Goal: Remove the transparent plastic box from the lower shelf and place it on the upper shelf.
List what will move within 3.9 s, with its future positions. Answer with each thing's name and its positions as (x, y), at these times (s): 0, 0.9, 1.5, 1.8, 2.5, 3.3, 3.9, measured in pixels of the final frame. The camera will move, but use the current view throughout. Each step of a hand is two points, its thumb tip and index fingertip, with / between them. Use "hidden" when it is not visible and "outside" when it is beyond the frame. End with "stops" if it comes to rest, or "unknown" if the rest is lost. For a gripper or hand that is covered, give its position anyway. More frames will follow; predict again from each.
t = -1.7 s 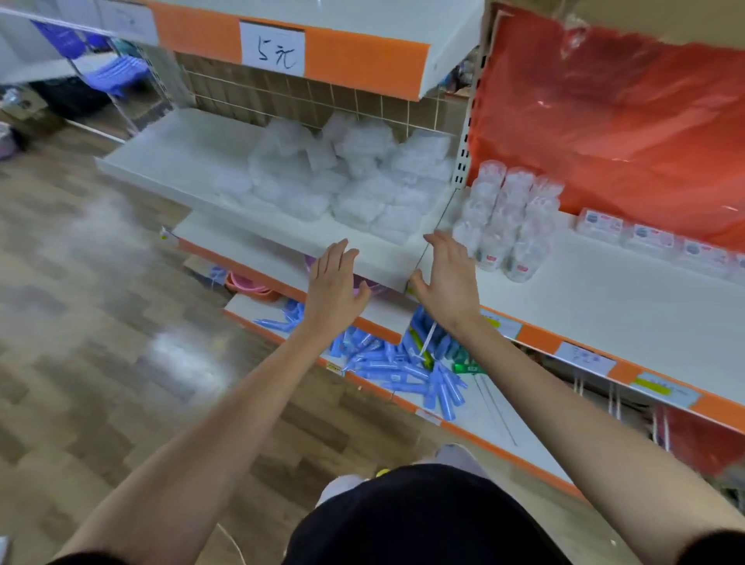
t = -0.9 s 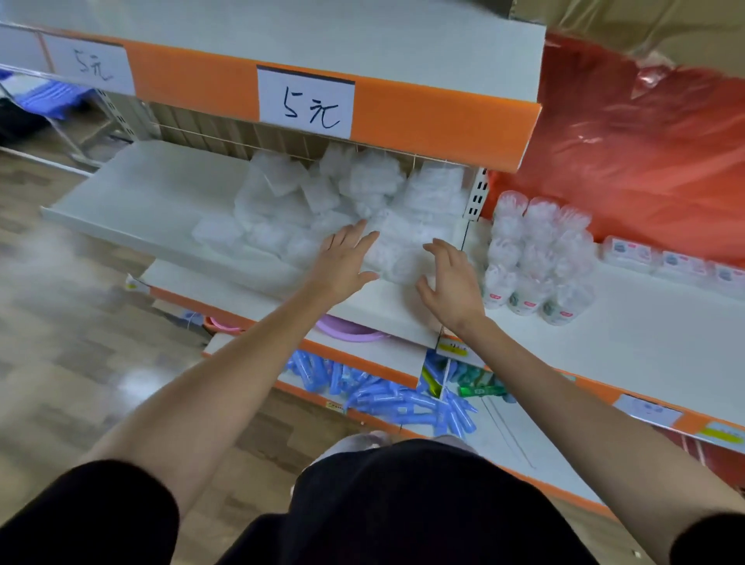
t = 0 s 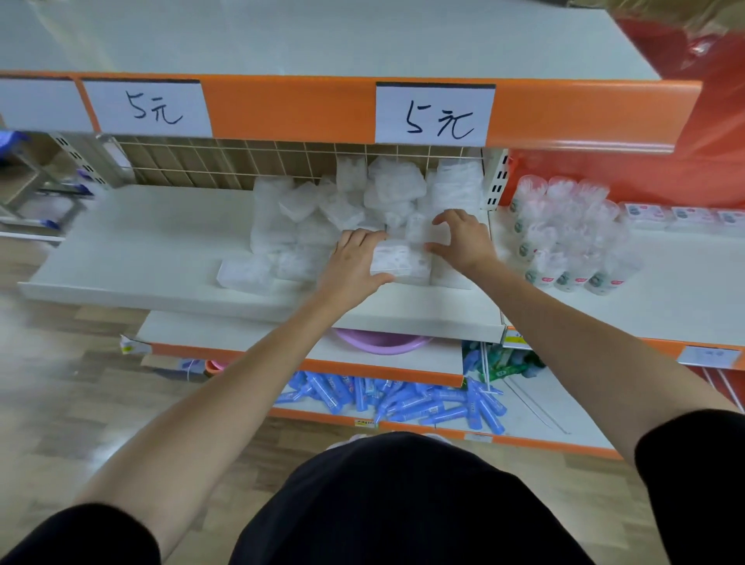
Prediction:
transparent plastic box with label: (395, 259) (454, 257) (678, 269) outside outside outside outside
transparent plastic box with label: (434, 231) (531, 239) (731, 267) outside outside stops
left hand: (393, 274)/(380, 231) (451, 271)/(440, 230) (652, 285)/(634, 237) (710, 283)/(691, 236) (725, 276)/(708, 239) (735, 287)/(711, 254) (692, 248)/(688, 276)
right hand: (426, 244)/(437, 224) (529, 260)/(545, 227) (738, 294)/outside outside outside outside outside

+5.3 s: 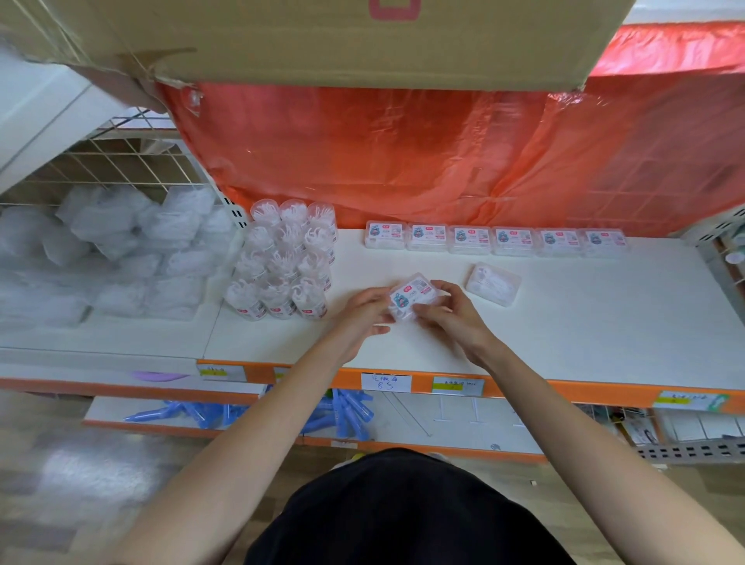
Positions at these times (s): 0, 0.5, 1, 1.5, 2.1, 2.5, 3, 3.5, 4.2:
transparent plastic box with label: (412, 295) (408, 298) (407, 290) (385, 262) stops
transparent plastic box with label: (492, 284) (492, 284) (492, 284) (492, 284) (492, 284) (492, 284) (492, 284) (481, 291) (420, 307)
left hand: (389, 300)/(394, 292) (384, 298)/(370, 278) (383, 331)/(371, 302) (382, 330)/(371, 304) (381, 331)/(371, 305) (381, 331)/(371, 305) (381, 331)/(372, 304) (383, 332)/(372, 305) (405, 302)/(408, 302)
right hand: (414, 308)/(428, 287) (408, 313)/(418, 289) (418, 319)/(424, 295) (393, 292)/(401, 264) (393, 288)/(398, 259) (393, 287)/(399, 258) (446, 282)/(456, 261) (480, 310)/(492, 286) (425, 314)/(451, 280)

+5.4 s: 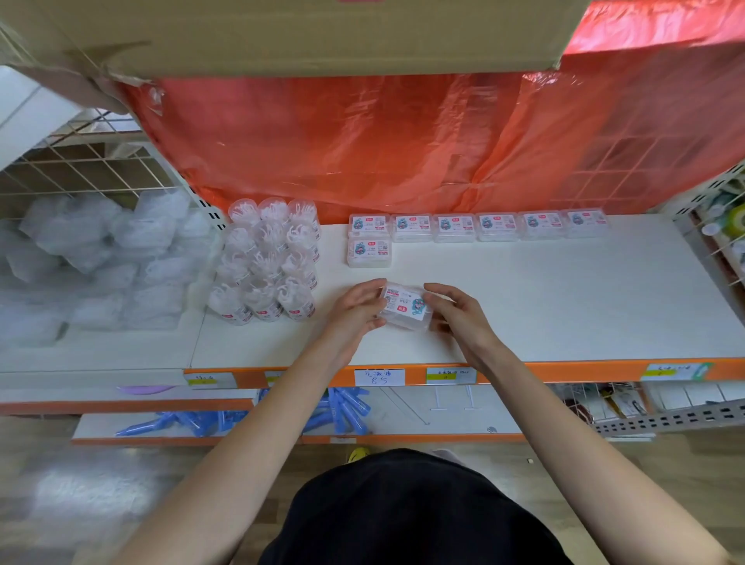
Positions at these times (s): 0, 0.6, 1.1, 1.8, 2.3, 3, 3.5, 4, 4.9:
transparent plastic box with label: (406, 305) (407, 291) (424, 295) (426, 286) (415, 254) stops
left hand: (386, 301)/(388, 282) (388, 293)/(391, 281) (378, 298)/(373, 277) (384, 321)/(375, 290) (384, 321)/(374, 292) (384, 321)/(373, 296) (382, 323)/(372, 301) (377, 321)/(370, 277) (92, 398)/(75, 352)
right hand: (425, 297)/(422, 289) (411, 314)/(431, 278) (420, 312)/(433, 283) (429, 317)/(433, 293) (419, 285)/(422, 259) (417, 288)/(420, 263) (414, 286)/(421, 263) (407, 304)/(417, 272) (164, 362)/(160, 322)

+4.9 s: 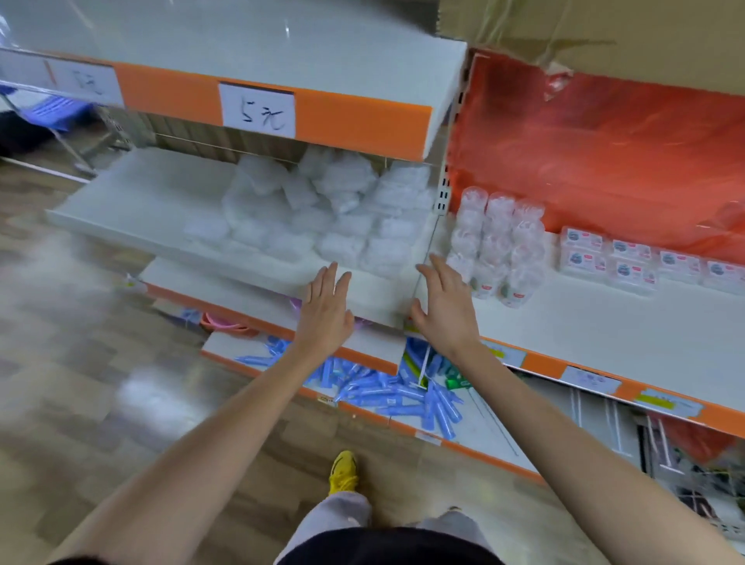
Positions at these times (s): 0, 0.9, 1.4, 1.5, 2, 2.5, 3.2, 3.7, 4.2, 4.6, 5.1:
transparent plastic box with label: (340, 248) (344, 251) (350, 256) (359, 254) (491, 277) (616, 306) (698, 325) (715, 331) (723, 317) (724, 322) (713, 324)
transparent plastic box with label: (385, 255) (379, 256) (386, 258) (395, 257) (559, 289) (701, 325) outside outside stops
left hand: (347, 313)/(344, 273) (343, 261)/(354, 236) (347, 269)/(349, 235) (355, 268)/(355, 233) (492, 293)/(489, 253) (620, 325)/(616, 283) (704, 344)/(694, 306) (725, 351)/(709, 315) (743, 333)/(708, 294) (698, 289)/(688, 316) (703, 309)/(694, 296)
right hand: (419, 302)/(421, 269) (377, 270)/(387, 256) (383, 271)/(396, 255) (390, 268)/(406, 251) (545, 299)/(570, 280) (681, 336)/(703, 310) outside outside outside/(737, 311) outside (738, 312)/(718, 308)

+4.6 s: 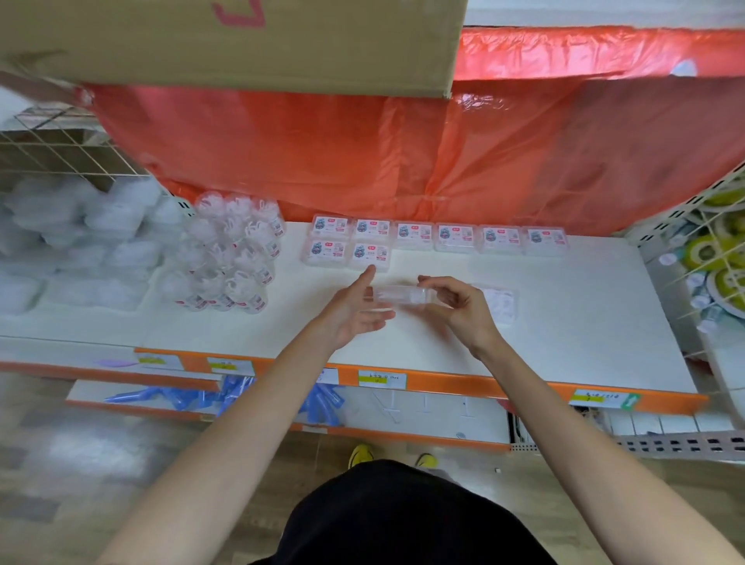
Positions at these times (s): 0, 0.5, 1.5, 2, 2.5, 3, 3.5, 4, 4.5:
transparent plastic box with label: (404, 295) (398, 299) (411, 299) (415, 293) (415, 265) stops
transparent plastic box with label: (497, 304) (497, 304) (497, 304) (497, 304) (497, 304) (497, 304) (497, 304) (497, 304) (478, 308)
left hand: (378, 268)/(388, 292) (383, 287)/(385, 274) (380, 286)/(383, 274) (375, 322)/(366, 298) stops
right hand: (420, 308)/(419, 286) (410, 284)/(409, 280) (412, 317)/(424, 282) (420, 320)/(427, 289) (405, 305)/(415, 276) (404, 300)/(412, 273) (404, 299)/(413, 271) (433, 310)/(443, 283) (477, 325)/(494, 296)

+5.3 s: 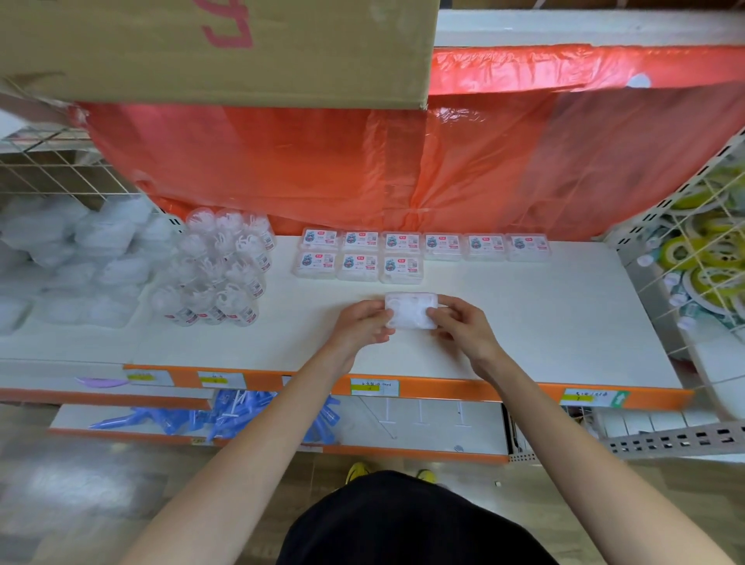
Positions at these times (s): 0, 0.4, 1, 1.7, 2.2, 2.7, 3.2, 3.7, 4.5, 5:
transparent plastic box with label: (411, 310) (404, 312) (408, 319) (410, 317) (448, 304) (455, 297) (445, 270) stops
left hand: (391, 311)/(391, 307) (382, 293)/(391, 307) (391, 310)/(390, 296) (397, 318)/(401, 306) (388, 318)/(381, 299) (390, 333)/(382, 314) (390, 333)/(380, 315) (389, 334)/(380, 316) (372, 323)/(355, 299) (164, 375)/(152, 349)
right hand: (428, 312)/(431, 301) (424, 327)/(425, 306) (420, 312)/(419, 304) (409, 342)/(419, 293) (440, 320)/(458, 296) (445, 328)/(452, 306) (434, 304)/(442, 277) (433, 304)/(444, 276) (422, 311)/(428, 286) (230, 343)/(232, 310)

